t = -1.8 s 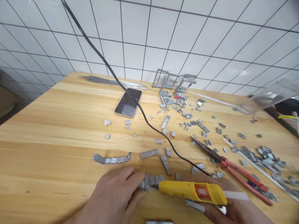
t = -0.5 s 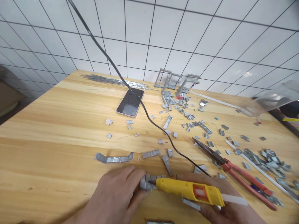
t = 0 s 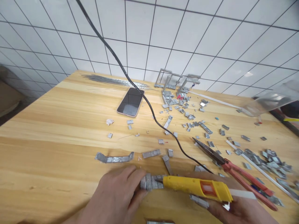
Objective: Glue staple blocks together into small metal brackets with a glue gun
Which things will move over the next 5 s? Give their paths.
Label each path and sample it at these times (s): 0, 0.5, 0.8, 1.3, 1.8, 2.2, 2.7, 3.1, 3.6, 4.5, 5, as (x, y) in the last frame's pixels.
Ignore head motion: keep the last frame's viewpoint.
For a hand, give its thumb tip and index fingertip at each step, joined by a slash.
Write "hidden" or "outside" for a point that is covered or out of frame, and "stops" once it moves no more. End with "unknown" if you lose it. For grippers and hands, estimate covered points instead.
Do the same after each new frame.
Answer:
yellow glue gun: (197, 187) (191, 182) (195, 185) (195, 181) (200, 181) (202, 181) (201, 176) (201, 176) (203, 181) (190, 181) (193, 185)
short silver staple block: (199, 201) (194, 196) (198, 200) (198, 195) (203, 195) (205, 194) (203, 188) (203, 189) (204, 195) (191, 194) (194, 199)
left hand: (139, 186)/(145, 183) (139, 185)/(145, 182) (140, 186)/(145, 181) (139, 187)/(146, 182) (139, 186)/(144, 186) (140, 187)/(143, 186) (139, 187)/(143, 185) (140, 186)/(143, 186) (139, 187)/(144, 185) (138, 187)/(140, 191) (138, 188)/(140, 190)
right hand: (197, 196)/(186, 184) (194, 192)/(185, 184) (199, 194)/(196, 196) (198, 191)/(193, 190) (200, 193)/(200, 193) (202, 192)/(207, 198) (205, 186)/(206, 190) (205, 189)/(209, 195) (205, 192)/(210, 200) (192, 195)/(188, 193) (192, 198)/(186, 189)

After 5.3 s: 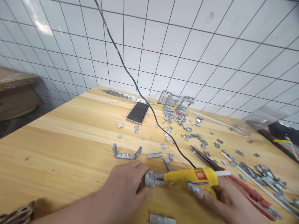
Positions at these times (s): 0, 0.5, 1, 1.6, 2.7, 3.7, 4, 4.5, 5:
yellow glue gun: (192, 177) (192, 178) (197, 162) (189, 158) (186, 165) (213, 159) (216, 158) (219, 154) (221, 156)
U-shaped staple bracket: (126, 156) (126, 156) (126, 156) (126, 156) (127, 156) (122, 151) stops
short silver staple block: (195, 189) (194, 189) hidden hidden hidden (205, 161) (205, 159) (210, 153) hidden
left hand: (143, 186)/(146, 183) (140, 186)/(145, 184) (133, 187)/(141, 184) (136, 189)/(133, 202) (116, 156)/(113, 159) (132, 143)/(139, 138) (184, 146)/(189, 141) (198, 152)/(193, 157) (206, 156)/(203, 160)
right hand: (192, 186)/(190, 183) (190, 184)/(187, 182) (201, 170)/(193, 153) (200, 166)/(191, 148) (205, 177)/(188, 157) (215, 180)/(203, 167) (219, 176)/(201, 161) (216, 171)/(203, 157) (212, 174)/(200, 160)

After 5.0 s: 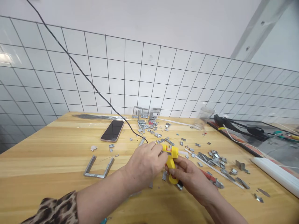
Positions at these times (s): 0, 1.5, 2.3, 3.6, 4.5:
yellow glue gun: (171, 154) (178, 138) hidden (163, 139) (159, 138)
left hand: (162, 158)/(161, 161) (113, 191)/(120, 190) unknown
right hand: (166, 171)/(161, 162) (173, 138)/(171, 139) unknown

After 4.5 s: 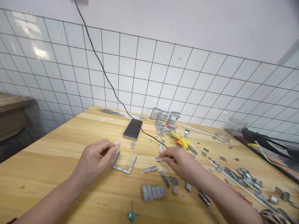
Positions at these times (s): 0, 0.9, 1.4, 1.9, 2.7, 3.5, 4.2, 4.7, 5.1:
tiny staple piece: hidden hidden hidden (137, 169) (136, 168) (137, 171) (137, 174) (141, 179) (135, 170)
left hand: (118, 146)/(113, 157) (120, 153)/(122, 160) (130, 162)/(129, 169) unknown

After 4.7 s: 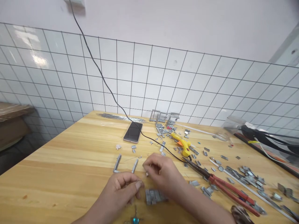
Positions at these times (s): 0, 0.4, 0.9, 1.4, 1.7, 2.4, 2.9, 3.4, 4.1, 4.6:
U-shaped staple bracket: (124, 171) (124, 171) (124, 171) (124, 171) (124, 171) (125, 176) (127, 176) (129, 175) (132, 178) (132, 178)
tiny staple piece: (143, 183) (137, 174) (144, 188) (145, 191) (144, 191) (154, 165) (153, 165) (152, 163) (147, 170) (145, 169)
left hand: (143, 182)/(139, 195) (138, 174)/(135, 182) (146, 186)/(140, 198) (143, 187)/(142, 205) (144, 183)/(143, 205) (120, 163)/(115, 167) (118, 164)/(116, 169) (127, 168)/(129, 164) (132, 176)/(135, 169) (132, 174)/(136, 170)
right hand: (148, 167)/(145, 172) (144, 151)/(144, 145) (146, 172)/(144, 174) (141, 194)/(144, 200) (144, 193)/(146, 200) (154, 163)/(156, 168) (154, 163)/(156, 167) (151, 162)/(153, 166) (146, 168)/(150, 173) (144, 167)/(148, 175)

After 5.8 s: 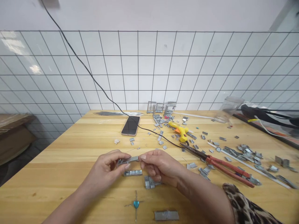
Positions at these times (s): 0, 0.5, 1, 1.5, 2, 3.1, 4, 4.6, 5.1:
U-shaped staple bracket: (127, 167) (129, 167) (128, 166) (128, 166) (123, 163) stops
metal cross with blue heart gem: (136, 204) (136, 204) (136, 204) (136, 204) (136, 204) (139, 163) (139, 158) (134, 164) (132, 162)
right hand: (139, 157)/(143, 165) (138, 162)/(144, 166) (138, 165)/(142, 167) (140, 164)/(137, 165) (165, 180)/(156, 185) (145, 169)/(141, 171) (142, 161)/(141, 154) (139, 167)/(134, 163) (137, 164)/(132, 162)

